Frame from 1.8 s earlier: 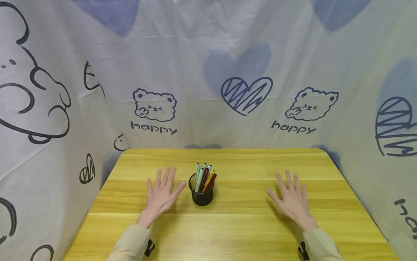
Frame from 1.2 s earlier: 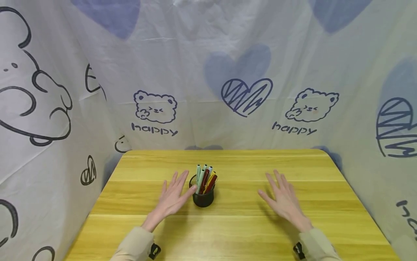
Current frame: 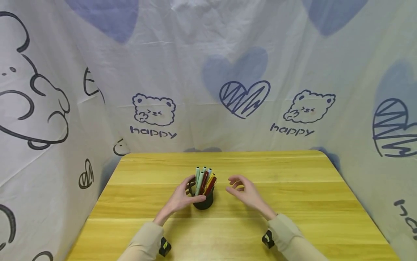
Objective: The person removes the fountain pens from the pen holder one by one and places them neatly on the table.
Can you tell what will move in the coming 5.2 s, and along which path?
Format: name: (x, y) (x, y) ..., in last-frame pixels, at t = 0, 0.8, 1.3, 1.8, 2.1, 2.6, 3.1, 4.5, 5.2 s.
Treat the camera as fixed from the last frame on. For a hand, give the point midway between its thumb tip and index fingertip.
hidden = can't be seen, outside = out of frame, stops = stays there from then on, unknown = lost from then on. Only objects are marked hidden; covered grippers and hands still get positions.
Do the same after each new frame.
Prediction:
dark red fountain pen: (209, 188) (209, 188) (210, 190) (209, 189) (210, 188) (212, 185) (216, 181) (236, 182) (239, 190)
right hand: (225, 181) (215, 179) (212, 179) (212, 179) (211, 178) (214, 173) (220, 168) (234, 171) (235, 177)

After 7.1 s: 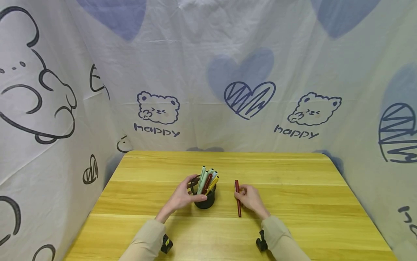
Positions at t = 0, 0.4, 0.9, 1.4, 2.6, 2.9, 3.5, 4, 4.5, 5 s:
dark red fountain pen: (238, 199) (238, 199) (237, 199) (237, 198) (237, 198) (238, 198) (238, 198) (239, 211) stops
right hand: (233, 188) (233, 188) (233, 188) (234, 188) (234, 187) (234, 187) (235, 187) (229, 184) (221, 182) (216, 183)

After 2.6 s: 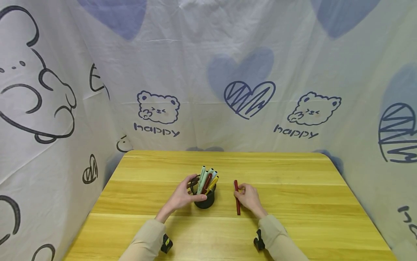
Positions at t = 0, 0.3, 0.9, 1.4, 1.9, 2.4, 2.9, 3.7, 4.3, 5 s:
dark red fountain pen: (237, 198) (237, 197) (238, 197) (240, 209) stops
right hand: (233, 187) (233, 187) (235, 187) (229, 183) (220, 182) (216, 182) (212, 183) (213, 178) (213, 175) (211, 179)

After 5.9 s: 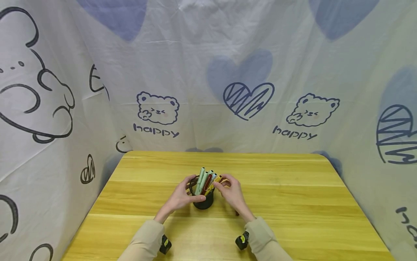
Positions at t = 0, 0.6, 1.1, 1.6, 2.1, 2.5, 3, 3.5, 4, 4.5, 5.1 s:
yellow fountain pen: (212, 186) (215, 185) (220, 183) (226, 181) (231, 180) (235, 181) (239, 181) (243, 183) (248, 185) (250, 188) (251, 190)
right hand: (213, 178) (218, 177) (223, 174) (230, 172) (234, 171) (234, 173) (238, 175) (240, 176) (243, 176) (245, 176) (246, 180)

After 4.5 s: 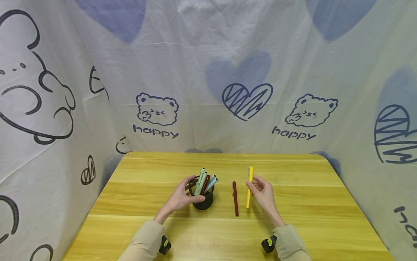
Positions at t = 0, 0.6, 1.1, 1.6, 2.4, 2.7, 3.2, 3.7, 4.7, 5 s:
yellow fountain pen: (250, 188) (250, 191) (248, 194) (246, 196) (244, 199) (243, 199) (243, 200) (243, 200) (242, 199) (242, 192)
right hand: (244, 176) (245, 180) (243, 183) (241, 186) (240, 188) (240, 189) (239, 189) (239, 189) (239, 187) (234, 183)

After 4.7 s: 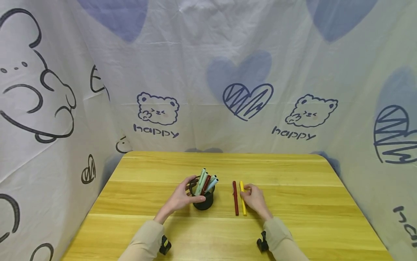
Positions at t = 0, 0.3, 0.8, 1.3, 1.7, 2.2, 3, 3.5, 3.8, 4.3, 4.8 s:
light blue fountain pen: (211, 185) (211, 185) (211, 185) (211, 186) (210, 186) (210, 187) (213, 185) (217, 184) (219, 183) (225, 182) (229, 181)
right hand: (239, 187) (234, 183) (216, 182) (212, 181) (213, 178) (211, 181) (214, 179) (219, 177) (224, 177) (231, 175) (237, 173)

